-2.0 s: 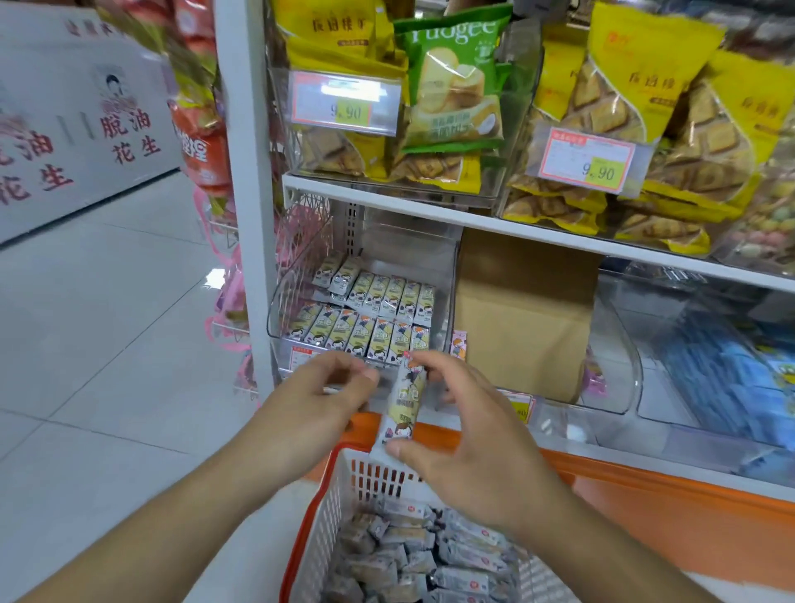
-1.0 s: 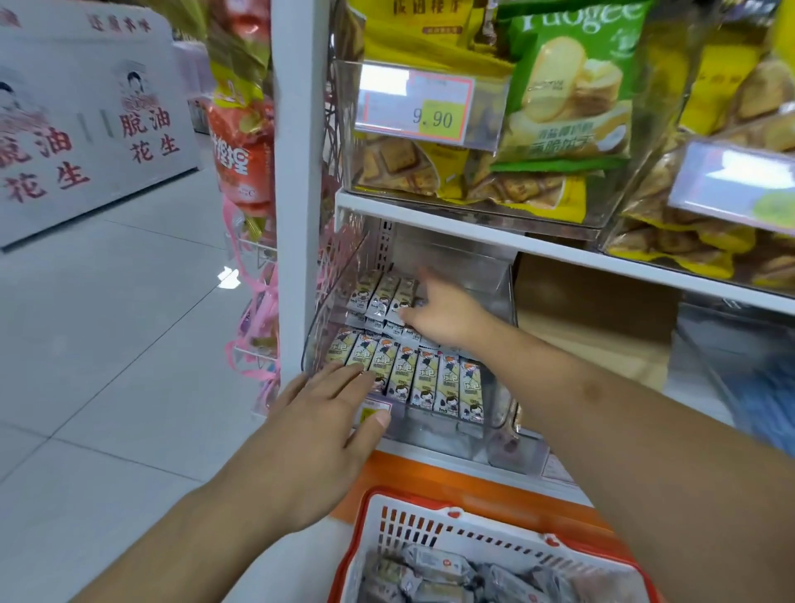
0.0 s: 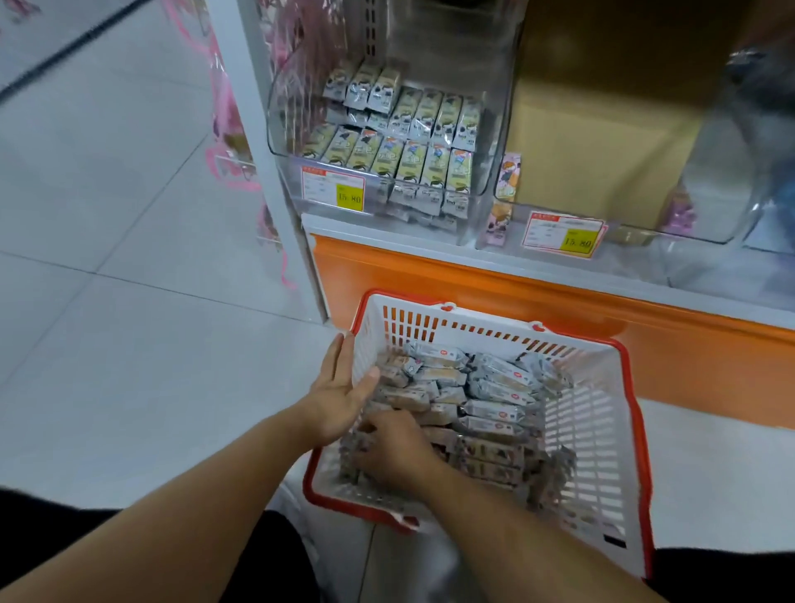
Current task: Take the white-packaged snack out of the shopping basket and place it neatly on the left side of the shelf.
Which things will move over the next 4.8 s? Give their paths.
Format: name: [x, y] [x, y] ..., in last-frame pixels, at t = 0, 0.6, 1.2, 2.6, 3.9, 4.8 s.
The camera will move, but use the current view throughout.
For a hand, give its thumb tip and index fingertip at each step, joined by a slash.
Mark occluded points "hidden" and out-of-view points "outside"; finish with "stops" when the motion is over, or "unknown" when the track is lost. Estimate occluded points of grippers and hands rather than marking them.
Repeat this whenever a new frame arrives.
white-packaged snack bar: hidden [415, 369] [457, 236] [407, 89] stops
left hand: [378, 370]/[349, 333] [397, 329]/[387, 343] [493, 225]/[453, 245] [346, 102]/[354, 155] [377, 362]/[341, 331] [502, 241]/[463, 244]
right hand: [352, 451]/[361, 448] [423, 341]/[432, 344] [458, 264]/[468, 153] [402, 72]/[407, 22] [393, 451]/[416, 460] [444, 303]/[467, 178]

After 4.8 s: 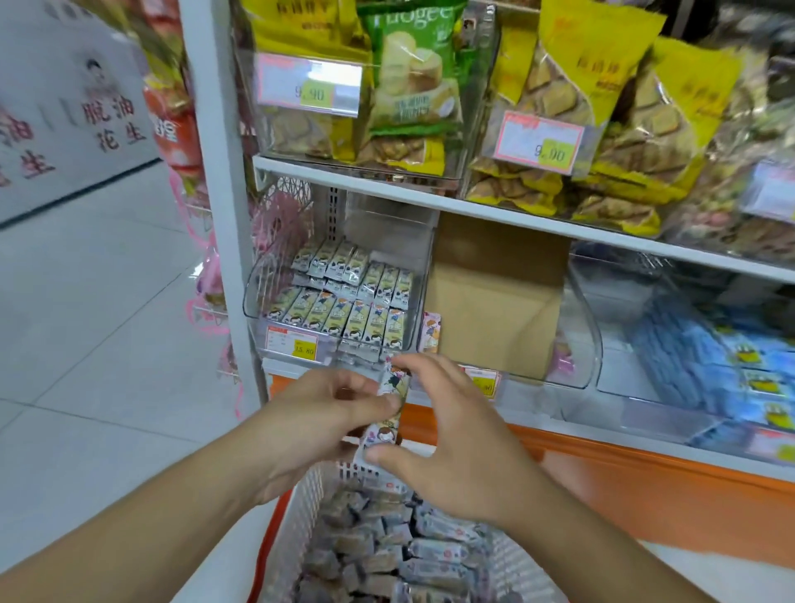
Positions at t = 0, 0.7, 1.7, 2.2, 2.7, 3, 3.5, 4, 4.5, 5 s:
white-packaged snack bar: [385, 413] [373, 268] stops
white-packaged snack bar: hidden hidden hidden hidden [329, 558] [364, 508] [410, 383] [422, 401] [374, 310] [388, 276]
left hand: [406, 401]/[386, 396] [312, 332]/[307, 300] [341, 389]/[330, 398] [324, 493]/[296, 460] [323, 491]/[296, 460] [337, 454]/[326, 455] [411, 421]/[414, 377] [438, 442]/[442, 338] [387, 336]/[389, 262] [398, 289]/[398, 247]
right hand: [366, 449]/[384, 355] [355, 275]/[381, 244] [371, 367]/[366, 367] [330, 564]/[335, 552] [340, 560]/[343, 564] [392, 499]/[385, 488] [451, 397]/[451, 357] [433, 364]/[431, 386] [421, 333]/[418, 270] [412, 344]/[413, 274]

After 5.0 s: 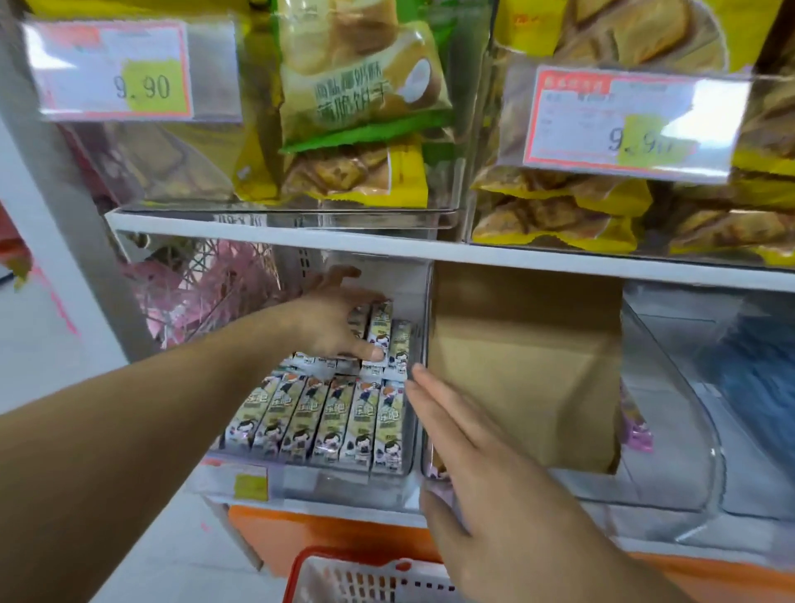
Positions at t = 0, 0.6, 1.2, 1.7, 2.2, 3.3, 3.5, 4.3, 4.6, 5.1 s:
white-packaged snack bar: hidden hidden hidden outside outside outside outside [395, 341] [403, 337] [399, 335]
left hand: [389, 357]/[385, 295] [390, 350]/[376, 295] outside outside outside outside outside/[456, 570] [414, 368]/[392, 295] [413, 360]/[401, 301] [400, 358]/[393, 292]
right hand: [412, 480]/[399, 364] [412, 501]/[402, 379] outside outside outside [453, 566]/[428, 544] [417, 569]/[400, 547] [438, 502]/[404, 378] [439, 519]/[406, 382] [444, 543]/[407, 389]

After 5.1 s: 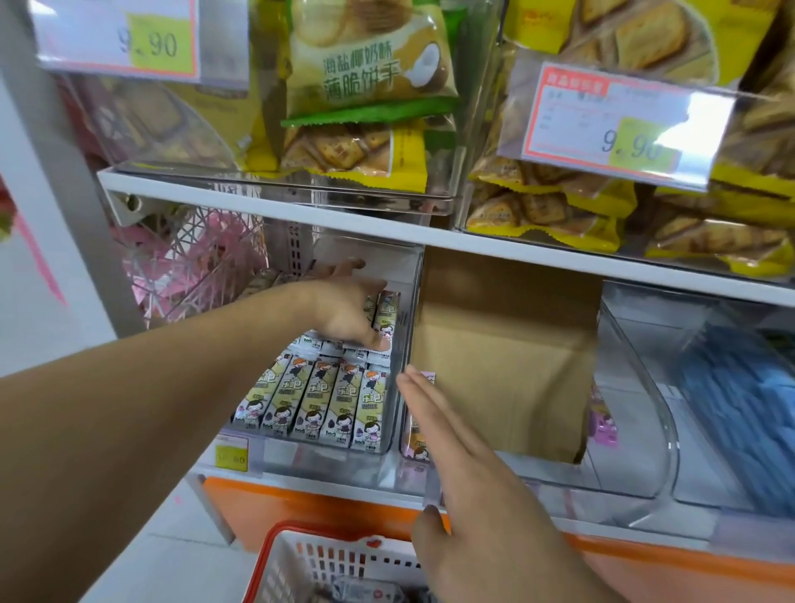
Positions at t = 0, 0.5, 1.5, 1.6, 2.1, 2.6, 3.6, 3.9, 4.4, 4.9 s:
white-packaged snack bar: hidden hidden outside outside outside outside [267, 433] [225, 358] [209, 358] [201, 363]
left hand: [385, 343]/[383, 278] [359, 425]/[363, 362] outside outside outside outside [186, 452]/[204, 407] [135, 471]/[127, 382] [135, 442]/[138, 371] [240, 537]/[238, 519]
right hand: [418, 516]/[393, 369] [430, 515]/[409, 401] outside outside outside outside [221, 491]/[277, 340] [174, 389]/[240, 286] [169, 397]/[224, 297] [286, 568]/[280, 572]

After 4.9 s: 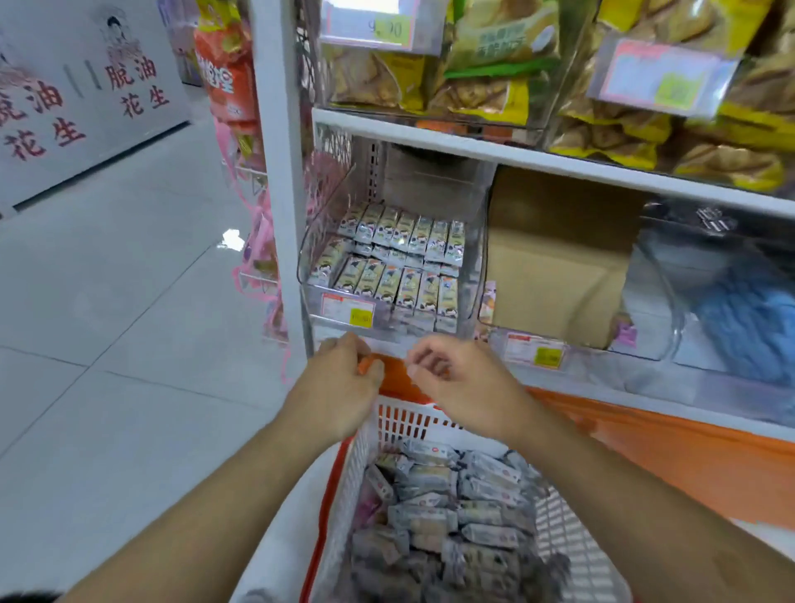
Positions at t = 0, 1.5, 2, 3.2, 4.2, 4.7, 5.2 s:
white-packaged snack bar: hidden [430, 428] [450, 386] [349, 265] stops
white-packaged snack bar: hidden hidden hidden hidden hidden [389, 536] [434, 438]
left hand: [378, 357]/[370, 354] [416, 415]/[429, 450] [453, 394]/[451, 399] [338, 291]/[323, 252] [375, 485]/[354, 431] [381, 483]/[355, 430] [408, 397]/[400, 420]
right hand: [413, 369]/[410, 371] [438, 441]/[433, 413] [460, 385]/[455, 332] [329, 280]/[349, 233] [421, 537]/[416, 539] [403, 536]/[396, 533] [458, 438]/[446, 405]

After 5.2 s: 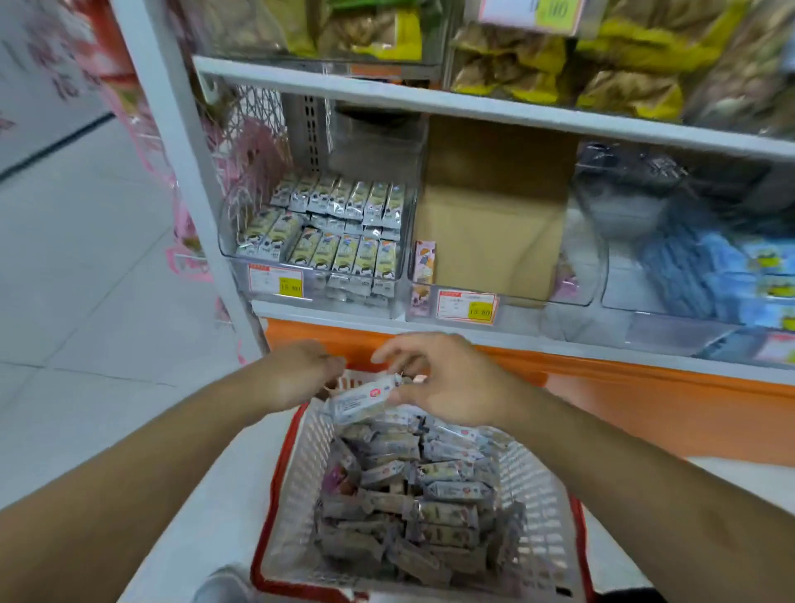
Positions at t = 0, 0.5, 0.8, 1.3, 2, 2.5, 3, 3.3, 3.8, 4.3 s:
white-packaged snack bar: [366, 398] [383, 331] [378, 312] [319, 227] [300, 238] stops
white-packaged snack bar: hidden hidden hidden hidden hidden hidden [339, 500] [342, 503] [386, 414] [385, 334]
left hand: [342, 362]/[336, 385] [390, 340]/[380, 349] [390, 317]/[373, 319] [261, 243]/[255, 228] [265, 260]/[250, 223] [333, 392]/[317, 365] [336, 449]/[307, 407] [337, 449]/[310, 408] [375, 364]/[371, 377] [388, 351]/[384, 339]
right hand: [385, 395]/[374, 364] [413, 335]/[403, 268] [366, 339]/[376, 253] [299, 231]/[324, 169] [284, 250]/[308, 192] [369, 406]/[367, 397] [348, 513]/[353, 506] [354, 513]/[357, 513] [402, 376]/[401, 391] [399, 314]/[412, 276]

